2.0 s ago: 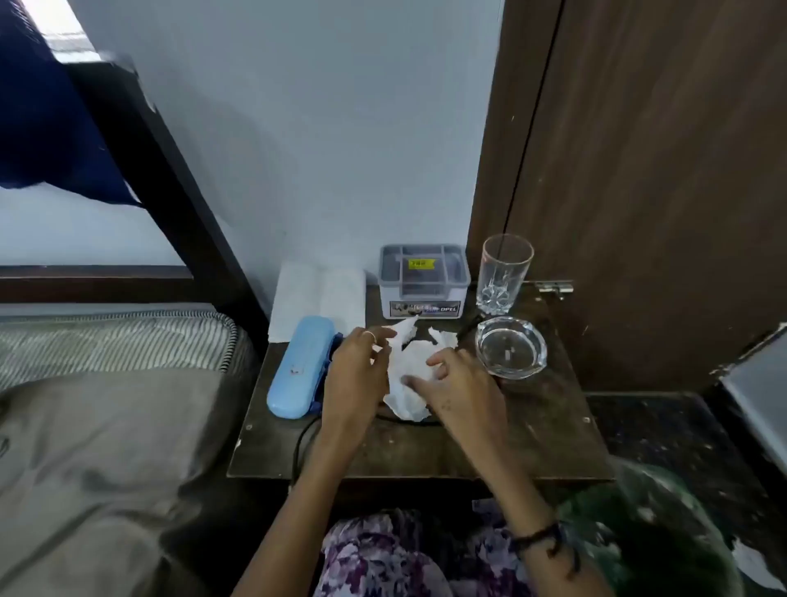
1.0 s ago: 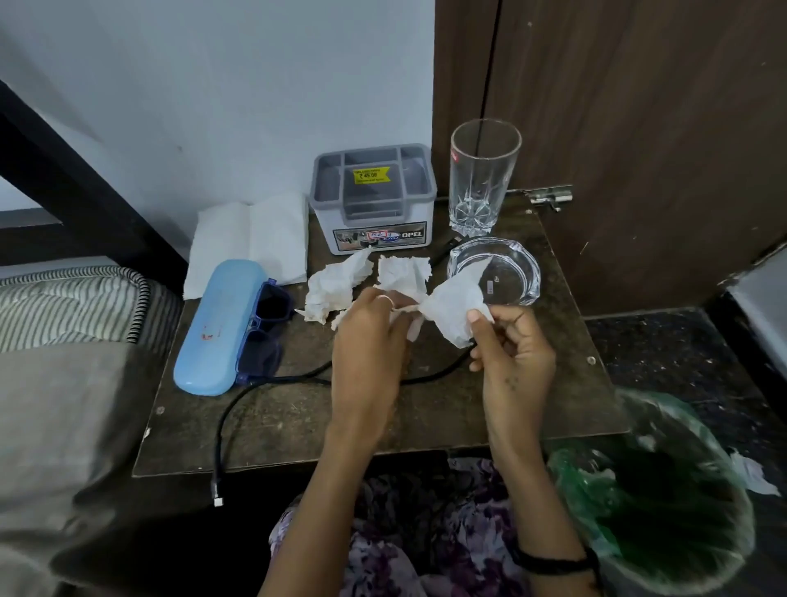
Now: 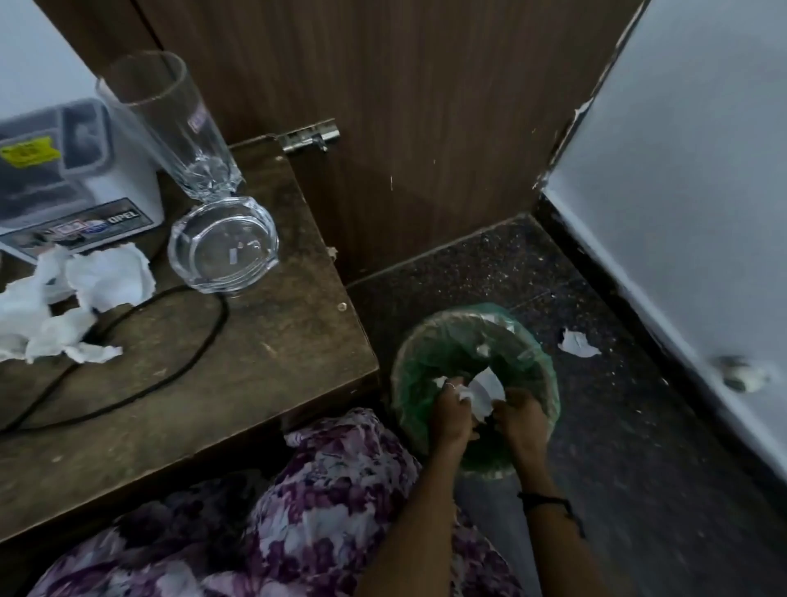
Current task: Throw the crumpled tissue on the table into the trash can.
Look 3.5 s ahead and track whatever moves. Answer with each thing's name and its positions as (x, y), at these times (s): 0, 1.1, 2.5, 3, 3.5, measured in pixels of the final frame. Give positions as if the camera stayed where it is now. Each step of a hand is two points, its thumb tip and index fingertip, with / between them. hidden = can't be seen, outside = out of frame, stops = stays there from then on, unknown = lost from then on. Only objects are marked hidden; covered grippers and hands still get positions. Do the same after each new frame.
torn white tissue piece: (481, 391) (314, 433) hidden hidden hidden
small crumpled white tissue: (111, 276) (95, 284) (506, 320) hidden hidden
left hand: (468, 397)/(469, 382) (60, 328)/(43, 312) (469, 331)/(470, 311) (472, 366)/(484, 362) outside
right hand: (493, 401)/(495, 403) (74, 301)/(95, 260) (504, 319)/(511, 316) (505, 377)/(495, 376) (78, 313)/(69, 301)

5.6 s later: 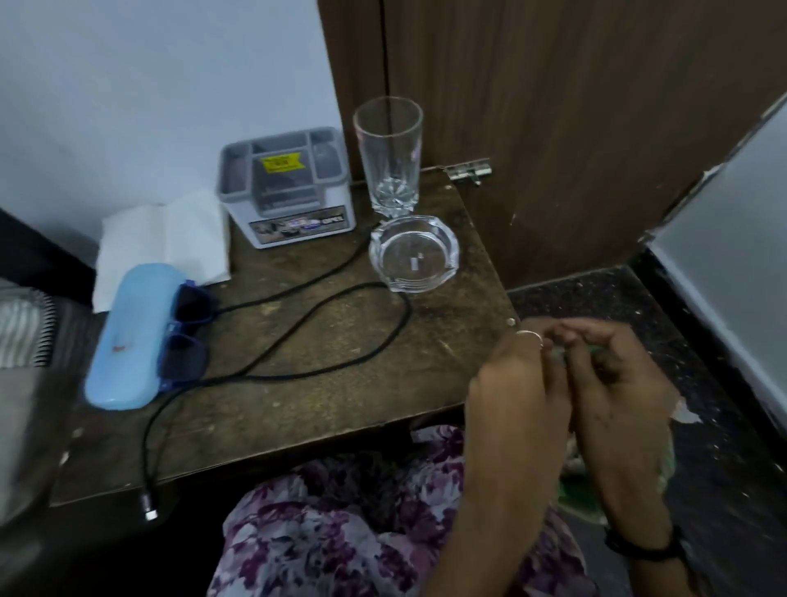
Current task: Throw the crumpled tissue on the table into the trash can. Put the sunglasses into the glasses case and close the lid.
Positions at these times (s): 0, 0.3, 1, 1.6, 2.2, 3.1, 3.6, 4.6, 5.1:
light blue glasses case: (133, 336) (133, 336) (154, 323) (254, 296) (315, 338) (314, 319) (318, 315) (296, 318) (305, 325)
blue sunglasses: (187, 336) (187, 336) (187, 336) (187, 336) (187, 336) (187, 336) (195, 338) (309, 333) hidden

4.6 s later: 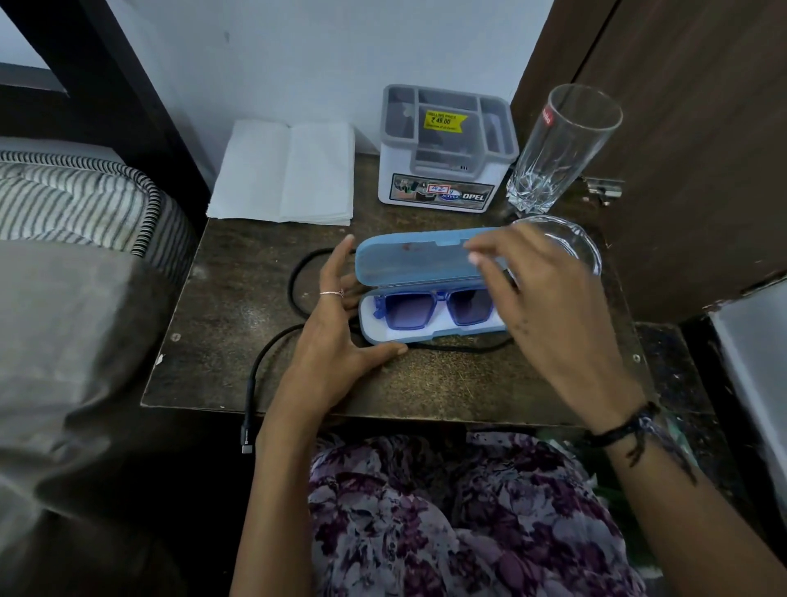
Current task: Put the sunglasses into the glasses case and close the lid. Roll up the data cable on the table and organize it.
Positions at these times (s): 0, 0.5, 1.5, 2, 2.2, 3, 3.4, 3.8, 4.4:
light blue glasses case: (433, 289) (436, 299) (351, 242) (247, 236) stops
black data cable: (412, 342) (412, 342) (412, 342) (412, 342) (412, 342) (370, 307) (388, 283) (395, 256) (441, 259)
left hand: (403, 347)/(357, 239) (409, 335)/(357, 241) (345, 290)/(329, 235) (277, 281)/(202, 219) (280, 276)/(205, 228) (303, 330)/(302, 308) (351, 230)/(366, 245) (393, 178)/(423, 159) (452, 211)/(476, 258)
right hand: (472, 253)/(467, 239) (462, 345)/(477, 282) (351, 225)/(395, 208) (232, 251)/(265, 243) (236, 260)/(262, 246) (322, 329)/(323, 312) (408, 223)/(402, 225) (420, 229)/(398, 221) (459, 241)/(473, 242)

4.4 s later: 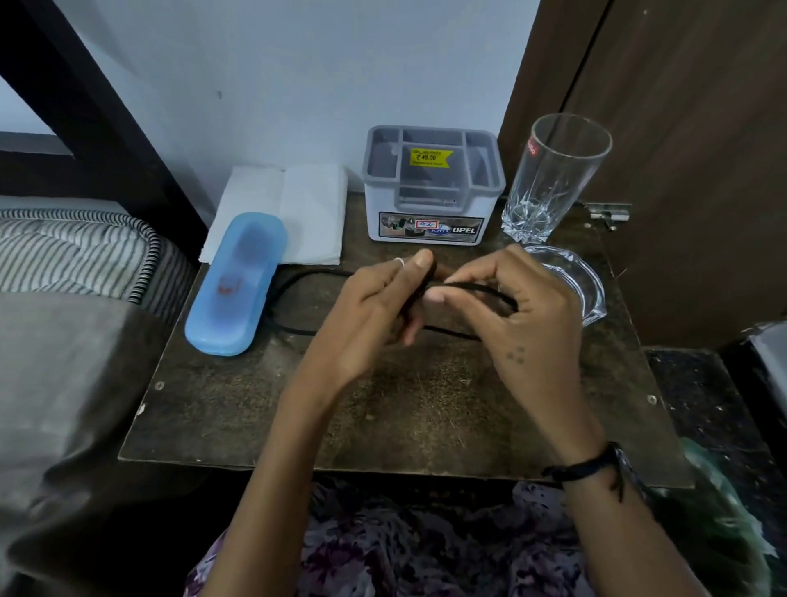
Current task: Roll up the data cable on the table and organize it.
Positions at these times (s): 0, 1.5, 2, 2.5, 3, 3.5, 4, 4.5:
black data cable: (418, 302) (391, 307) (376, 299) (394, 308) (334, 276) (369, 287) (360, 265) (399, 305)
left hand: (427, 251)/(456, 299) (354, 222)/(405, 198) (373, 248)/(371, 202) (400, 277)/(394, 332) (332, 229)/(360, 205) (383, 264)/(410, 263) (382, 261)/(386, 293) (391, 266)/(367, 315)
right hand: (433, 282)/(451, 282) (411, 282)/(392, 283) (395, 321)/(366, 321) (497, 234)/(460, 234) (346, 339)/(349, 368) (378, 312)/(398, 308) (418, 276)/(421, 240) (429, 269)/(437, 244)

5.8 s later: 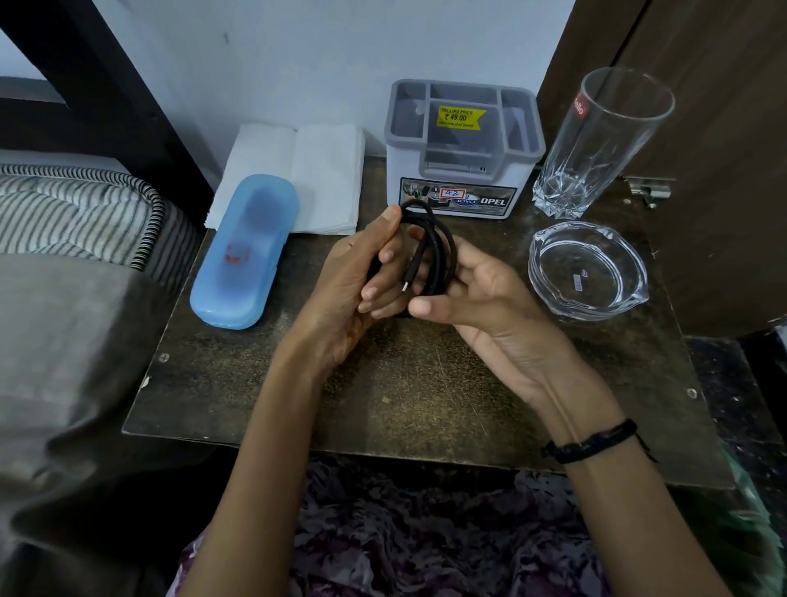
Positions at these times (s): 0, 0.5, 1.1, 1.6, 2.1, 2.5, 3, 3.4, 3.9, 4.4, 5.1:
black data cable: (422, 252) (419, 260) (429, 267) (420, 261) (434, 257) (428, 261) (413, 256) (418, 255) (381, 257) (419, 263) (395, 263)
left hand: (395, 207)/(389, 262) (404, 208)/(402, 256) (431, 242)/(434, 253) (425, 235)/(428, 239) (438, 239)/(452, 238) (429, 230)/(446, 228) (393, 230)/(396, 237) (404, 229)/(413, 234) (374, 236)/(380, 235) (405, 275)/(389, 243) (372, 254)/(353, 252)
right hand: (410, 311)/(405, 241) (436, 246)/(431, 228) (519, 220)/(499, 222) (483, 242)/(475, 213) (477, 245)/(461, 233) (451, 256)/(440, 247) (399, 292)/(438, 233) (420, 265)/(422, 248) (407, 262)/(407, 247) (435, 260)/(452, 248) (417, 259)/(435, 236)

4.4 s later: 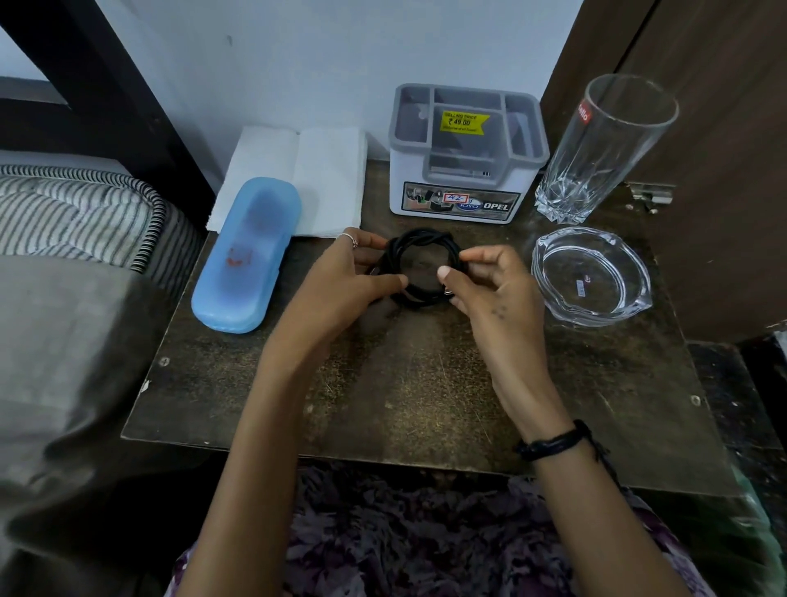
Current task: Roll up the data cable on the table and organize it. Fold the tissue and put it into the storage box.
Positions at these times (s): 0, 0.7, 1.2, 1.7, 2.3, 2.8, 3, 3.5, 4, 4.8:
black data cable: (422, 267) (398, 267) (376, 272) (363, 277) (351, 282) stops
flat white tissue napkin: (294, 181) (294, 181) (294, 181) (294, 181) (294, 181) (294, 181) (294, 181) (294, 181) (299, 179) (422, 192)
left hand: (408, 279)/(392, 248) (375, 258)/(356, 256) (343, 272)/(342, 252) (332, 280)/(336, 252) (452, 253)/(478, 219) (519, 253)/(546, 213) (494, 256)/(524, 213) (329, 201)/(334, 163) (302, 192)/(259, 175) (295, 185)/(262, 178)
right hand: (438, 265)/(456, 253) (420, 264)/(439, 240) (401, 269)/(418, 242) (396, 273)/(407, 248) (461, 259)/(456, 230) (532, 252)/(528, 228) (510, 249)/(506, 227) (373, 211)/(382, 195) (329, 202)/(356, 181) (436, 243)/(462, 210)

